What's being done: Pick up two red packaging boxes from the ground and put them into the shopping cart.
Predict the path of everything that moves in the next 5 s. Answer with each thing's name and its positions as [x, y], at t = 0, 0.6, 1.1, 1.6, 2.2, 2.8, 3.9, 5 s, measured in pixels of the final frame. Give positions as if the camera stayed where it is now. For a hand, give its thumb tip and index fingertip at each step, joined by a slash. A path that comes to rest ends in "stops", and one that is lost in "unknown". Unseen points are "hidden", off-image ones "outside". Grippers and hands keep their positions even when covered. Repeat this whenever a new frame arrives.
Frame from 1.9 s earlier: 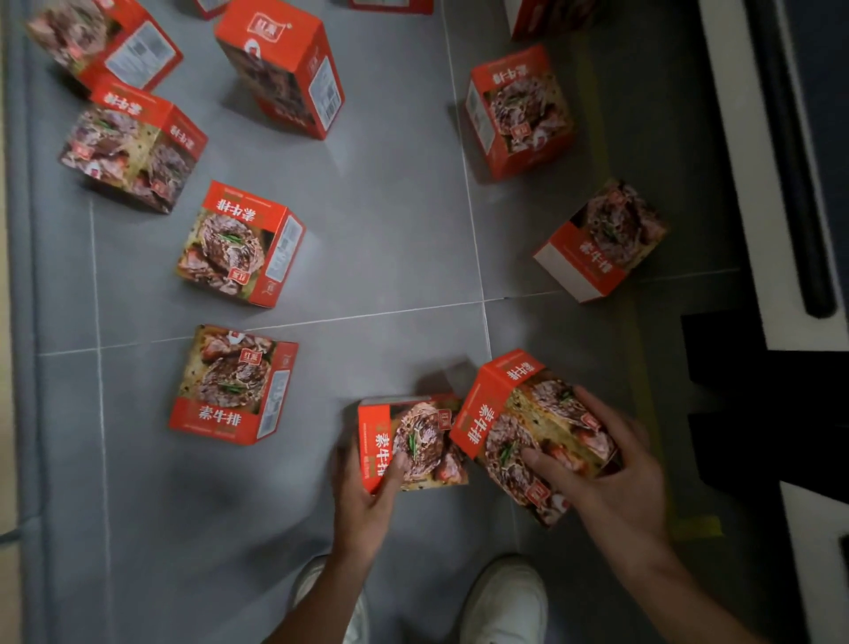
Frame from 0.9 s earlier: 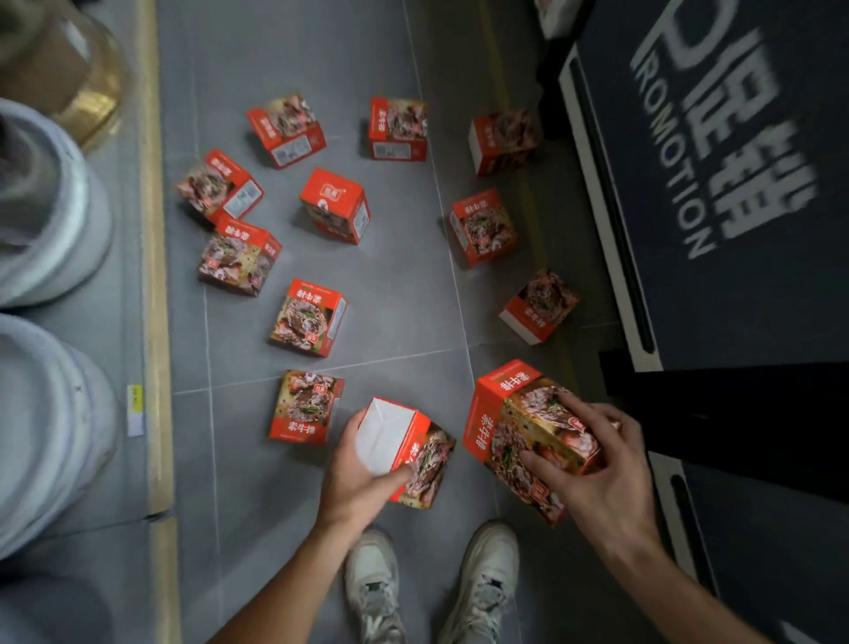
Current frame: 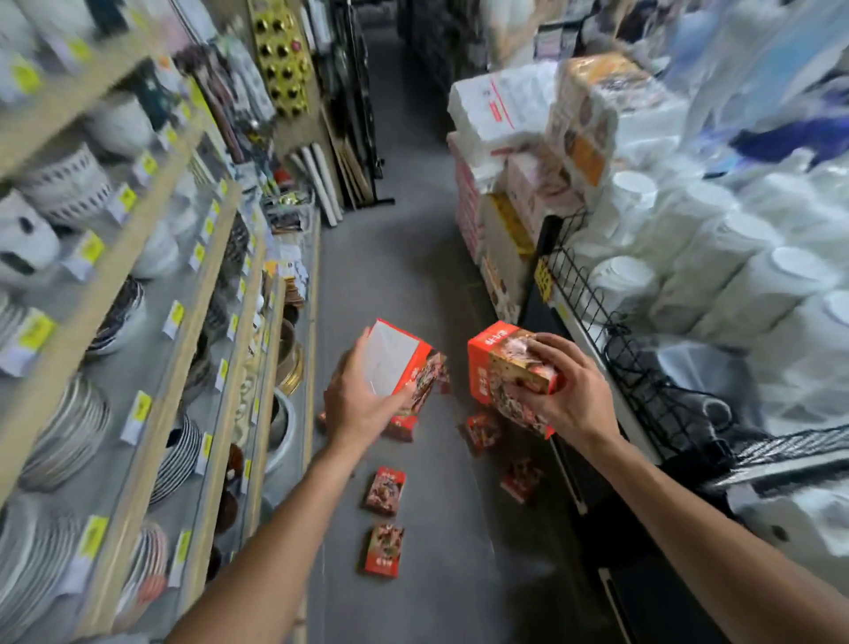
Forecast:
red packaging box: [402, 367] [395, 299] outside hidden hidden hidden hidden hidden
red packaging box: [515, 377] [531, 285] [268, 465] hidden hidden hidden hidden hidden
left hand: [413, 389]/[369, 333] [422, 322]/[355, 251] outside unknown
right hand: [507, 391]/[522, 344] [546, 300]/[550, 243] [307, 519]/[258, 436] unknown

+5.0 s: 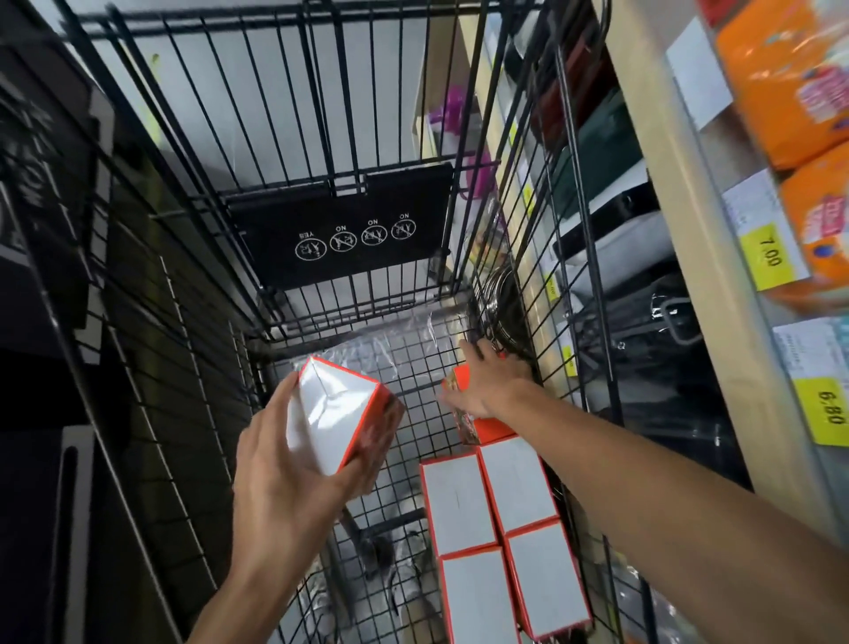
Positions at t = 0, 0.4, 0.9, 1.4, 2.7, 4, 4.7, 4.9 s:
red packaging box: [342, 416] [396, 391] [446, 409] [463, 436] hidden hidden hidden hidden
left hand: [383, 466]/[305, 371] [436, 397]/[356, 368] [479, 432]/[407, 400] [403, 411]/[371, 334] unknown
right hand: [437, 391]/[466, 335] [489, 389]/[530, 323] [501, 412]/[535, 342] [502, 401]/[517, 310] unknown

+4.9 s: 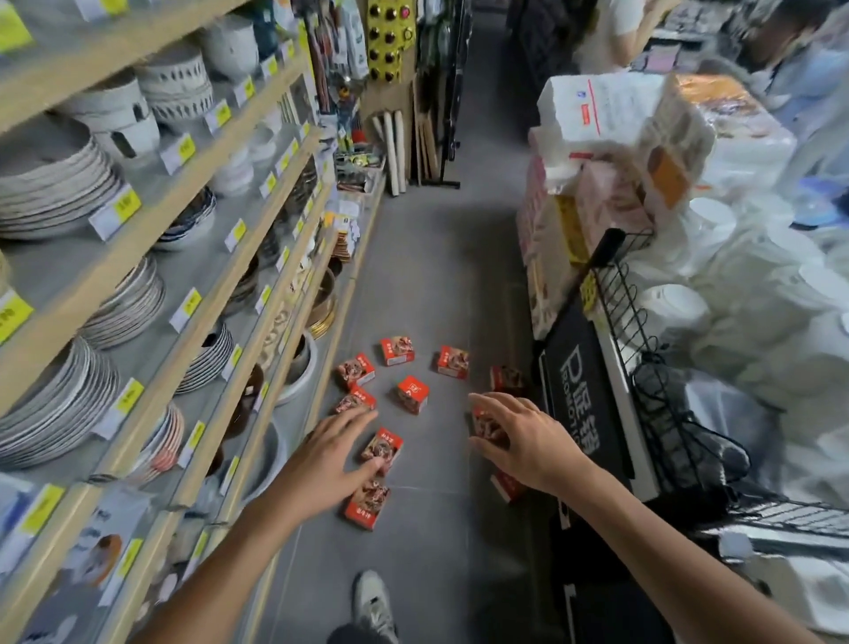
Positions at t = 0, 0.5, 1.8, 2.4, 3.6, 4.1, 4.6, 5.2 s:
red packaging box: [367, 502] [367, 502] [368, 508] [367, 502] [363, 465] [336, 355] [323, 282] [230, 316]
red packaging box: [382, 450] [382, 450] [378, 455] [390, 446] [401, 417] [407, 330] [421, 263] [326, 259]
left hand: [381, 456]/[377, 406] [354, 411]/[345, 407] [356, 514]/[343, 510] [365, 505]/[340, 521] [372, 461]/[346, 459] [347, 354]/[316, 344] [333, 298]/[292, 256] [254, 338]/[169, 300]
right hand: [466, 439]/[470, 390] [400, 381]/[404, 357] [381, 457]/[384, 440] [392, 454]/[397, 425] [404, 427]/[411, 393] [406, 344]/[424, 305] [419, 286]/[445, 229] [331, 269]/[323, 216]

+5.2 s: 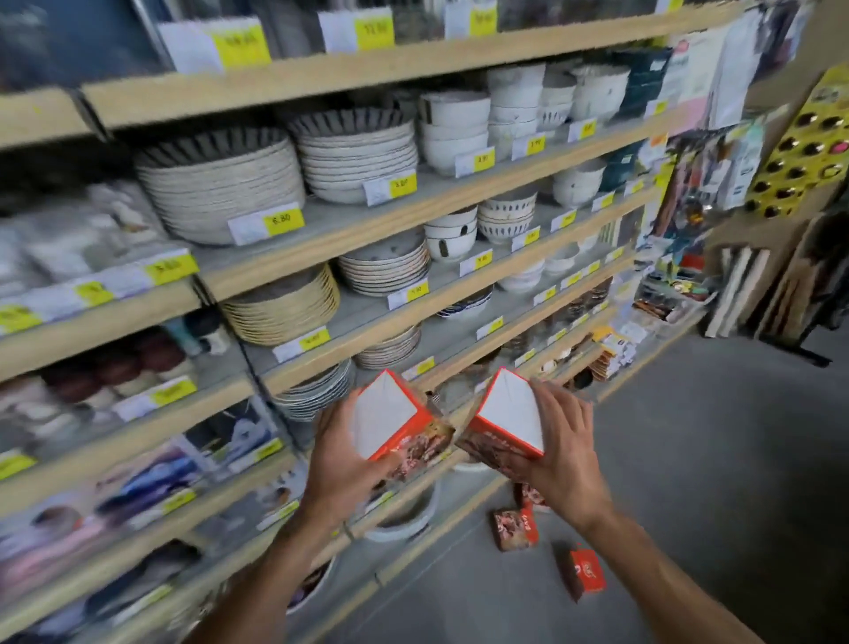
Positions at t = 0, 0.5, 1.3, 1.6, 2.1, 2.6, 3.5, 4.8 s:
red packaging box: [399, 425] outside hidden hidden hidden hidden hidden outside
red packaging box: [501, 426] [119, 561] hidden hidden hidden hidden hidden outside
left hand: [402, 455]/[369, 392] outside unknown
right hand: [494, 443]/[528, 382] [93, 621]/[150, 474] unknown

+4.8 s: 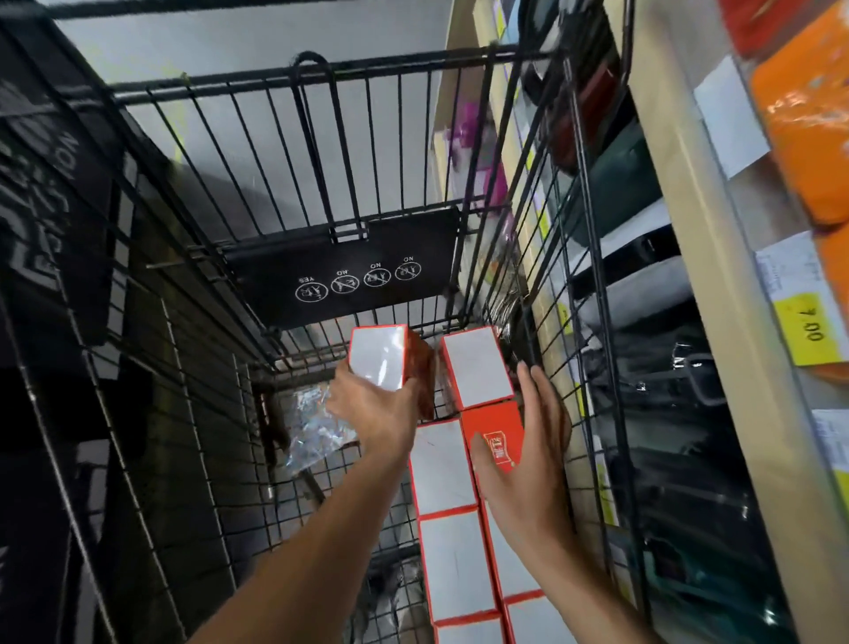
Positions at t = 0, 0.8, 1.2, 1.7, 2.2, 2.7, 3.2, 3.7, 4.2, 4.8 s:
red packaging box: [389, 365] [432, 381] [428, 391] [428, 391] hidden hidden hidden hidden hidden hidden
left hand: [420, 376]/[361, 364] [437, 392]/[397, 346] [362, 444]/[350, 236] unknown
right hand: [484, 436]/[524, 368] [493, 420]/[528, 353] [501, 419]/[545, 274] unknown

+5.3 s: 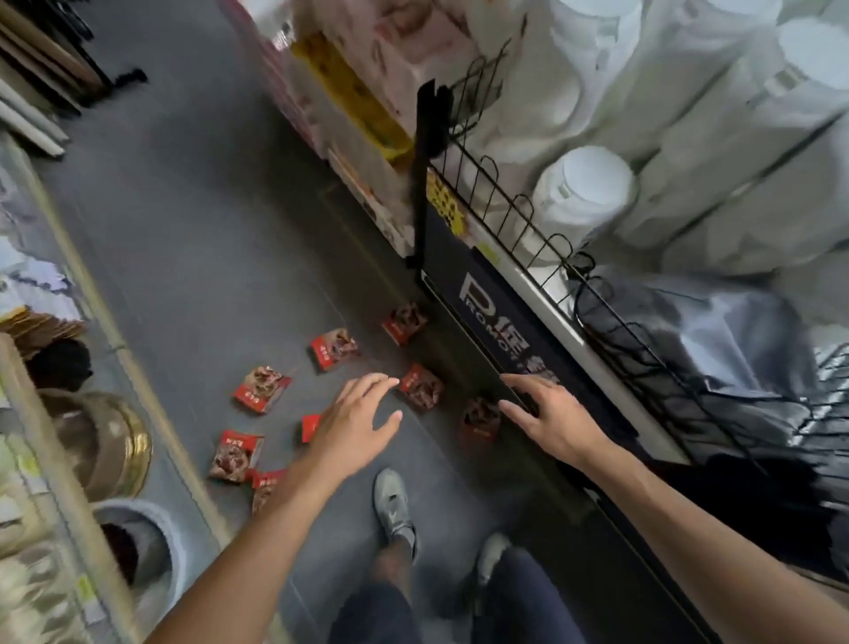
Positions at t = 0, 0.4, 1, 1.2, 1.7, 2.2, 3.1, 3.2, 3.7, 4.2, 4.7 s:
red packaging box: [480, 420] [480, 420] [480, 420] [483, 422] [461, 410] [463, 391] [460, 396] [455, 393] [460, 351] [548, 281] [768, 277]
red packaging box: [421, 386] [421, 386] [421, 386] [421, 386] [421, 386] [419, 386] [400, 402] [389, 402] [356, 353] [390, 263] [510, 224]
left hand: [398, 414]/[395, 383] [425, 413]/[422, 403] [429, 434]/[433, 428] [429, 438]/[432, 433] [419, 431]/[414, 424] [433, 391]/[403, 400] [406, 421]/[394, 394] [393, 424]/[383, 393] [361, 386]/[344, 338] [405, 314]/[376, 210] [542, 271]/[529, 113]
right hand: [500, 404]/[499, 380] [489, 436]/[499, 424] [469, 425]/[486, 424] [473, 431]/[488, 424] [455, 417]/[475, 396] [459, 400]/[475, 375] [456, 409]/[466, 378] [452, 410]/[460, 376] [456, 379]/[467, 324] [559, 325]/[589, 228] [795, 337]/outside

